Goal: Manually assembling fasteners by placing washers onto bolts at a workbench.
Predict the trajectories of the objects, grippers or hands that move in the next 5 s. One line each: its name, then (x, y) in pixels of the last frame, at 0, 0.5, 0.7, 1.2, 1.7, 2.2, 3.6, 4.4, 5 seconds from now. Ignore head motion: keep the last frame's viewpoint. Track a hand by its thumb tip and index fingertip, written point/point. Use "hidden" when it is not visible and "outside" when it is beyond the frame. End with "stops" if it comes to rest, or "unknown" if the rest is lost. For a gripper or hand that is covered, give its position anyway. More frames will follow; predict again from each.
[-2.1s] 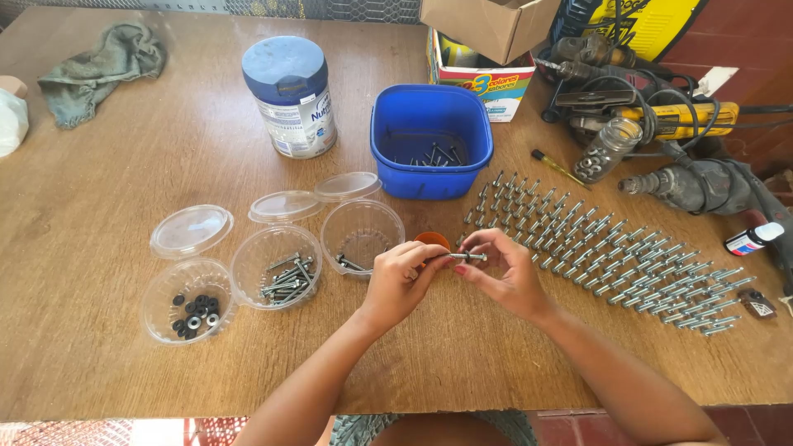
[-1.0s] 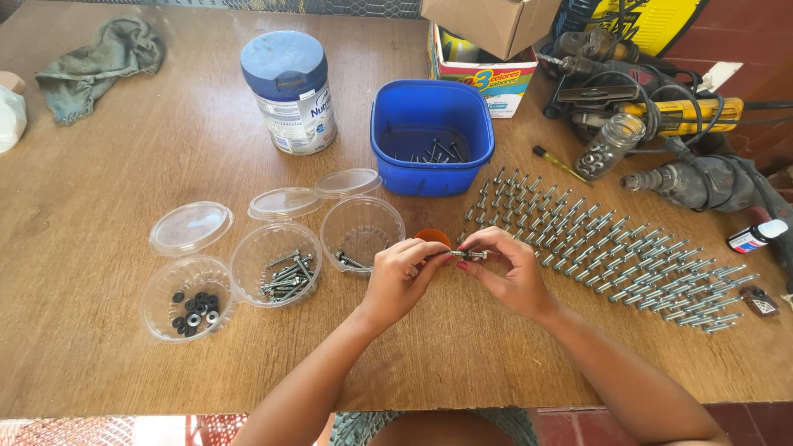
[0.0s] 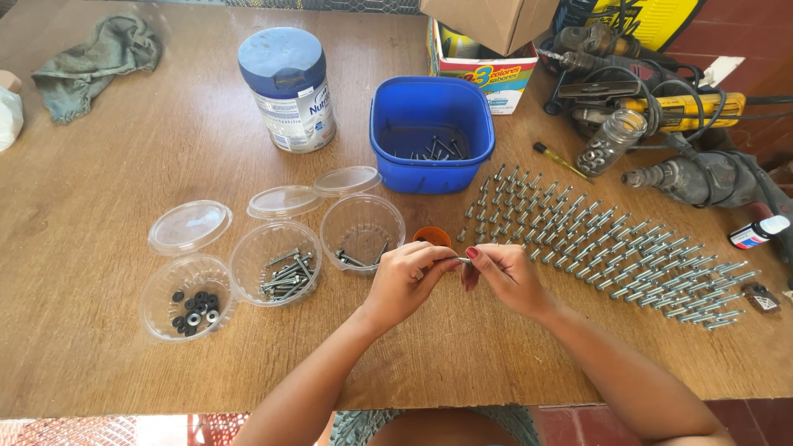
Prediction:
black rubber washer: (465, 247) (463, 244) (455, 254) (450, 255) stops
left hand: (452, 260)/(454, 257) (457, 261)/(452, 235) (461, 267)/(456, 239) (454, 260)/(454, 245) stops
right hand: (468, 250)/(464, 285) (483, 235)/(476, 268) (476, 246)/(467, 272) (473, 254)/(462, 245) (472, 251)/(461, 245) (479, 239)/(462, 270) (472, 249)/(466, 240) (472, 249)/(463, 241) (478, 236)/(469, 266)

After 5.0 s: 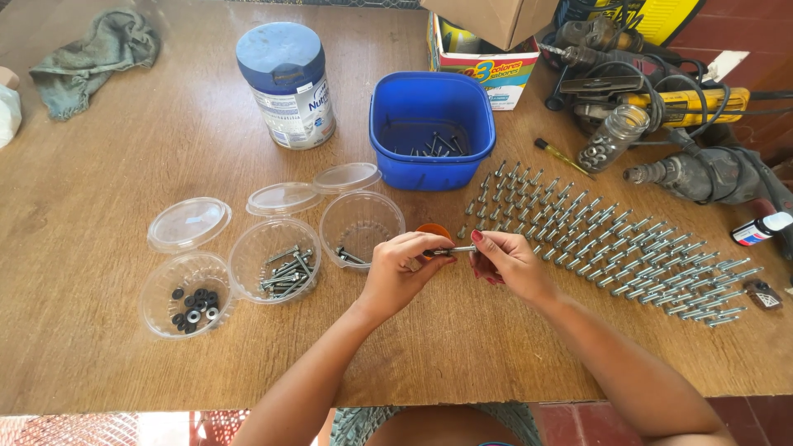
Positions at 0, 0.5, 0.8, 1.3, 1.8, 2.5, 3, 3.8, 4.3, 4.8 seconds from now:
right hand: (478, 232)/(469, 263) (472, 246)/(468, 235) (477, 239)/(463, 228) (476, 234)/(463, 248) (482, 237)/(465, 231) (474, 242)/(463, 244) (471, 242)/(454, 238) (482, 235)/(463, 229) (474, 238)/(461, 250) (471, 248)/(459, 235)

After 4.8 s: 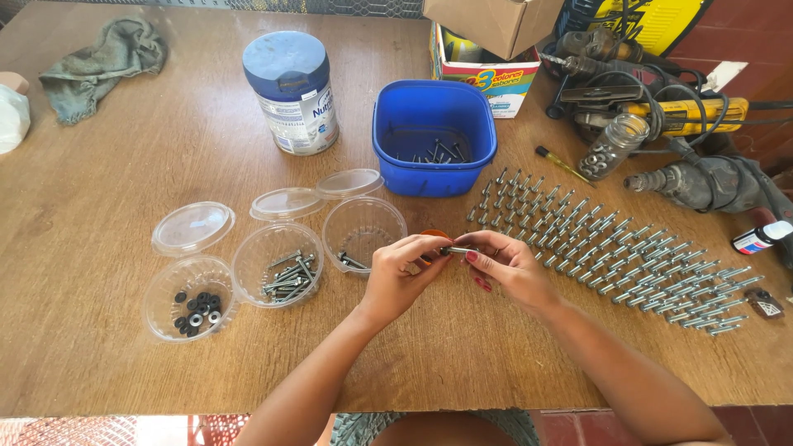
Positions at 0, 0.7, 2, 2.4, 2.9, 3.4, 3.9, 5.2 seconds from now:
steel bolt: (460, 250) (474, 247) (266, 281) hidden hidden hidden hidden hidden
steel bolt with black washer: hidden hidden hidden hidden hidden (387, 214) (477, 237) (473, 254)
left hand: (449, 254)/(451, 241) (446, 254)/(446, 239) (176, 312)/(160, 308) (259, 285)/(249, 273) (389, 249)/(376, 240) (394, 214)/(392, 201) (454, 248)/(455, 235) (453, 251)/(456, 268)
right hand: (473, 253)/(461, 241) (472, 249)/(476, 243) (269, 288)/(266, 282) (315, 253)/(312, 249) (448, 232)/(442, 228) (462, 252)/(452, 236) (483, 243)/(488, 229) (489, 241)/(471, 232)

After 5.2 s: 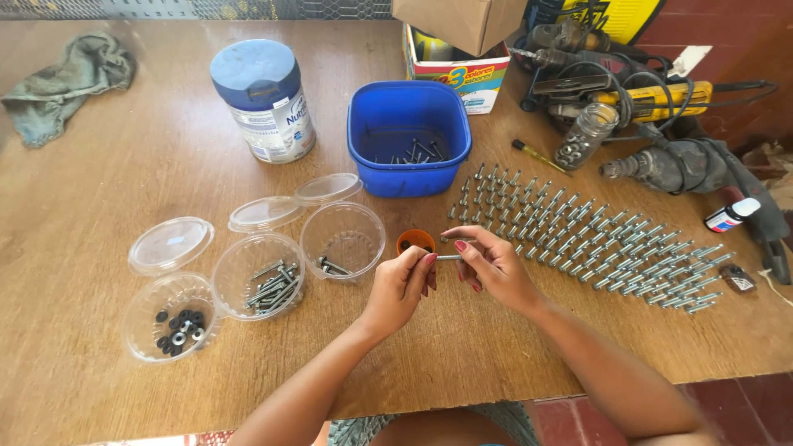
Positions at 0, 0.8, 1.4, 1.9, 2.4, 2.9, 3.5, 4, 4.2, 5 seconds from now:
right hand: (465, 243)/(447, 235) (458, 250)/(456, 268) (451, 261)/(454, 245) (455, 256)/(457, 267) (453, 261)/(454, 252) (452, 265)/(454, 243) (458, 250)/(463, 285) (449, 265)/(450, 250) (454, 257)/(453, 271) (452, 258)/(450, 255)

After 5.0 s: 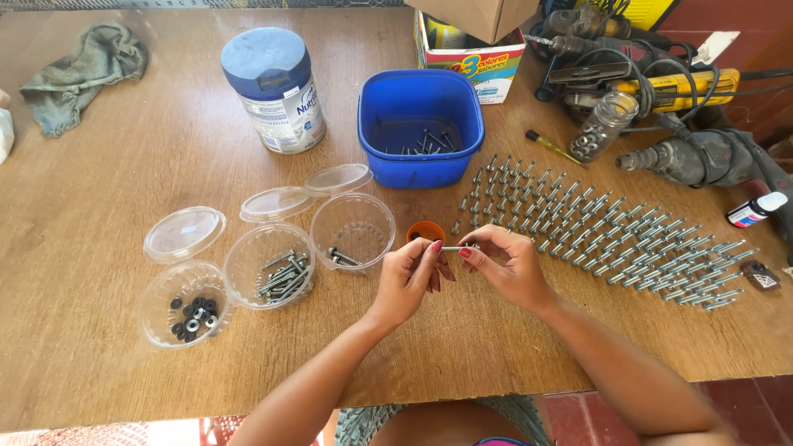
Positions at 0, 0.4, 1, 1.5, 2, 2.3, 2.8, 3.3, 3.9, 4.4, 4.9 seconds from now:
left hand: (437, 245)/(444, 263) (436, 244)/(443, 264) (443, 249)/(449, 266) (436, 243)/(444, 261) (437, 244)/(444, 262) (436, 244)/(444, 261) (434, 242)/(443, 261) (439, 246)/(446, 265) (437, 245)/(444, 263) (434, 241)/(441, 256) (459, 261)/(452, 240)
right hand: (463, 249)/(460, 246) (459, 256)/(460, 235) (470, 244)/(467, 272) (457, 258)/(460, 244) (458, 257)/(458, 245) (458, 257)/(460, 245) (455, 260)/(460, 236) (462, 250)/(460, 256) (456, 258)/(456, 244) (482, 231)/(472, 263) (470, 243)/(462, 257)

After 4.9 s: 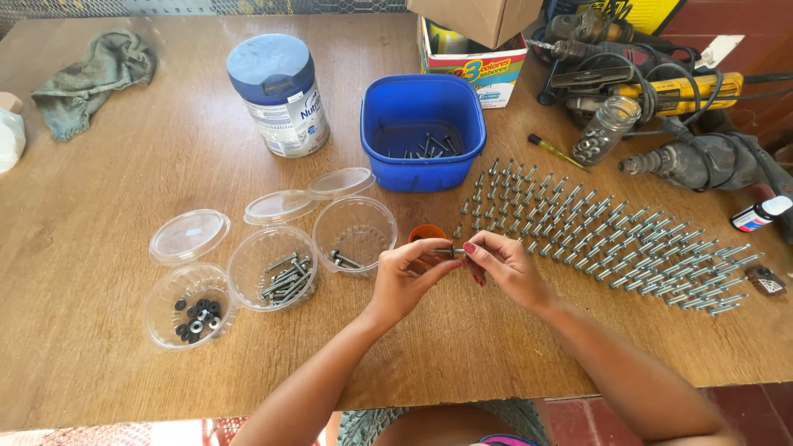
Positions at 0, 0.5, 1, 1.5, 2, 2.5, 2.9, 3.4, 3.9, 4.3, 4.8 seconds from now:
right hand: (470, 246)/(463, 260) (468, 245)/(462, 261) (473, 239)/(463, 253) (467, 247)/(461, 247) (475, 241)/(468, 271) (463, 250)/(459, 248) (474, 240)/(470, 272) (460, 254)/(459, 243) (470, 240)/(465, 269) (460, 256)/(460, 242) (470, 241)/(468, 270)

